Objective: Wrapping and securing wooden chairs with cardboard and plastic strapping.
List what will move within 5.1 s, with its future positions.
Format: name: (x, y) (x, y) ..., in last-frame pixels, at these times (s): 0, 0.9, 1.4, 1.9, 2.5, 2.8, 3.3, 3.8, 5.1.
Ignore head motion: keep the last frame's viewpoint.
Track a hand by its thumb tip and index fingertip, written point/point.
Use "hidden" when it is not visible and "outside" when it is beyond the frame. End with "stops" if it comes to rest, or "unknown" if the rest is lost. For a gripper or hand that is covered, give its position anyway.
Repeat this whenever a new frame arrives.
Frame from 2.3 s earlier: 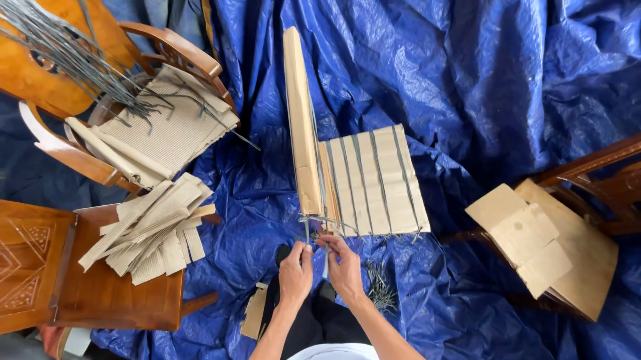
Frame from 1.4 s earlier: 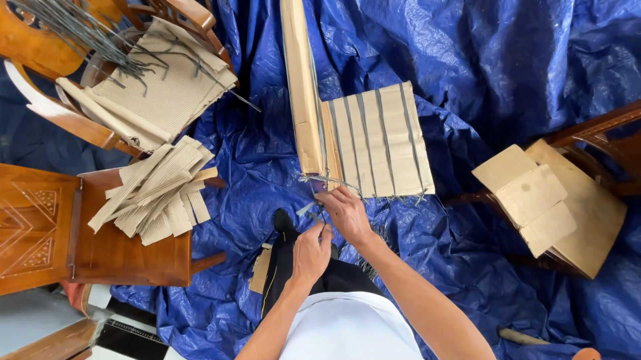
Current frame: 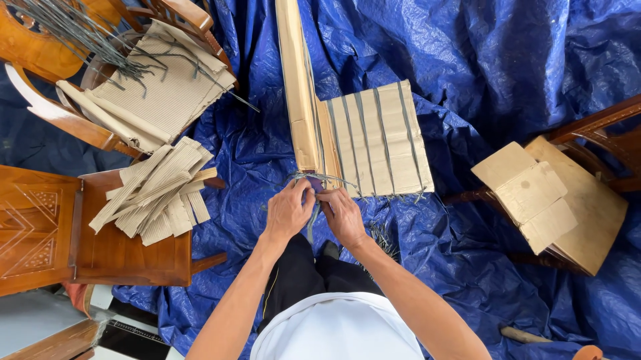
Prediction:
grey plastic strap: (312, 212) (324, 216) (308, 203) (317, 208) (320, 183) (319, 179) (320, 197) (326, 188) (318, 180)
left hand: (312, 190)/(309, 187) (289, 173)/(291, 176) (286, 172)/(294, 175) (289, 169)/(295, 173) (311, 174)/(306, 174) (315, 174)/(308, 176) (318, 176)/(316, 179) (318, 178)/(318, 182) (319, 184)/(314, 177)
right hand: (321, 205)/(317, 197) (350, 178)/(350, 181) (321, 195)/(326, 196) (335, 180)/(338, 184) (335, 184)/(331, 189) (335, 183)/(332, 185) (322, 191)/(320, 198) (323, 184)/(323, 188) (324, 181)/(317, 183)

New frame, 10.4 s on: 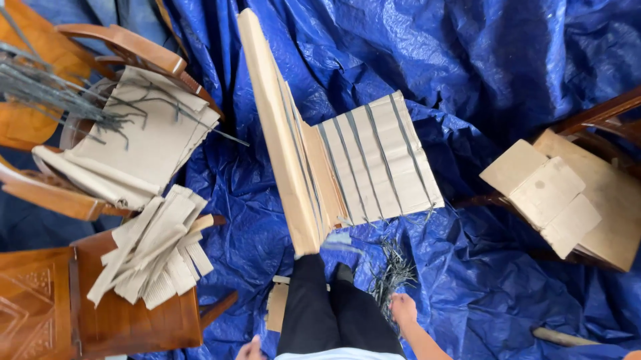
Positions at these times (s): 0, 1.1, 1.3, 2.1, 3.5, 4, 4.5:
grey plastic strap: hidden (302, 74) (290, 97) (311, 160) (317, 181) (321, 178) (321, 175)
left hand: (263, 319)/(266, 326) (288, 85)/(290, 64) (284, 108)/(289, 99) (301, 236)/(295, 227) (324, 222)/(326, 226) (327, 222)/(326, 219) (325, 230)/(325, 226)
right hand: (393, 294)/(389, 298) (292, 88)/(289, 83) (290, 103)/(288, 98) (334, 199)/(331, 203) (322, 259)/(321, 265) (339, 224)/(335, 219) (332, 223)/(333, 219)

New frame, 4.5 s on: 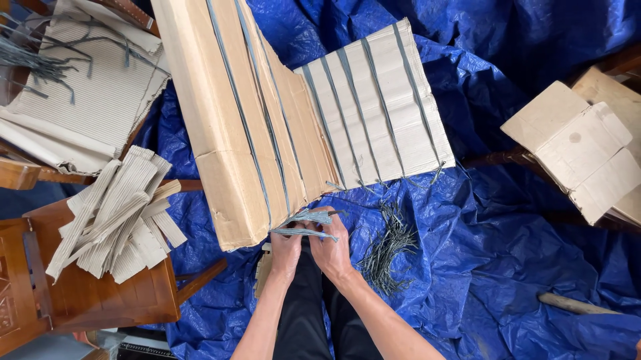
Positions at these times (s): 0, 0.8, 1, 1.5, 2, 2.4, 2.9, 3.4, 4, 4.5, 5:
grey plastic strap: (295, 158) (292, 169) (289, 164) (291, 165) (291, 170) (294, 173) (297, 174) (297, 175) (298, 177) (298, 177) (303, 177)
left hand: (303, 223)/(304, 218) (294, 215)/(299, 219) (294, 213)/(297, 222) (290, 212)/(289, 218) (266, 206)/(256, 197) (287, 221)/(286, 218) (286, 222)/(284, 219) (297, 212)/(296, 211) (299, 217)/(295, 212) (300, 222)/(291, 215) (290, 229)/(288, 223)
right hand: (308, 220)/(309, 216) (301, 220)/(297, 223) (301, 218)/(299, 218) (323, 214)/(323, 210) (356, 187)/(355, 188) (319, 209)/(327, 188) (316, 207)/(321, 211) (307, 228)/(301, 232) (306, 212)/(307, 211) (307, 210)/(303, 216) (316, 209)/(312, 218)

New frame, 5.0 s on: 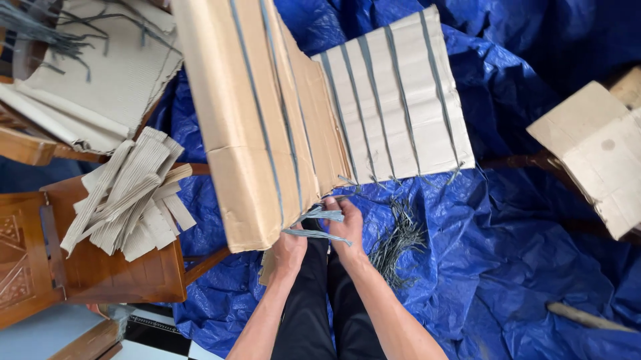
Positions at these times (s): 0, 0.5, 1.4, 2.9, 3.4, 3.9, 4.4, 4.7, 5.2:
grey plastic strap: (312, 165) (306, 159) (294, 148) stops
grey plastic strap: hidden hidden hidden (146, 47) (144, 37) (74, 44) outside outside outside
left hand: (298, 217)/(295, 211) (296, 234)/(295, 223) (311, 292)/(310, 288) (26, 148)/outside (41, 144)/outside (35, 139)/outside (41, 140)/outside (45, 141)/(3, 154) (43, 145)/(1, 158)
right hand: (326, 199)/(321, 208) (362, 213)/(355, 219) (365, 279)/(360, 282) (169, 78)/(166, 65) (172, 60)/(167, 49) (96, 58)/(103, 71) outside outside outside

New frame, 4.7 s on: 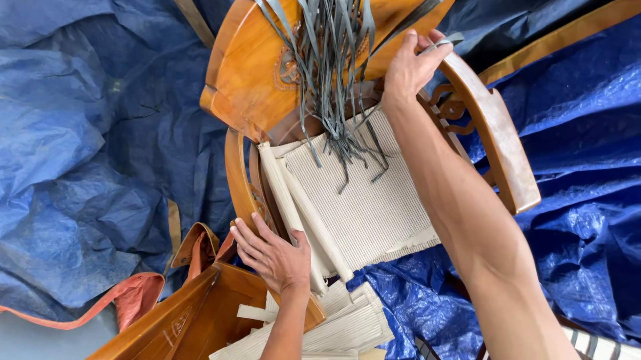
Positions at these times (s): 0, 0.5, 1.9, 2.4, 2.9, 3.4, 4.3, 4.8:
grey plastic strap: (439, 43) (414, 65) (409, 68) (501, 199) (371, 355) outside outside outside
left hand: (292, 232)/(251, 216) (288, 234)/(246, 220) (289, 236)/(247, 219) (284, 237)/(245, 217) (259, 244)/(227, 221) (251, 212)/(230, 217) outside outside
right hand: (411, 32)/(430, 30) outside (499, 4)/(488, 26) (498, 203)/(472, 212) outside outside outside outside

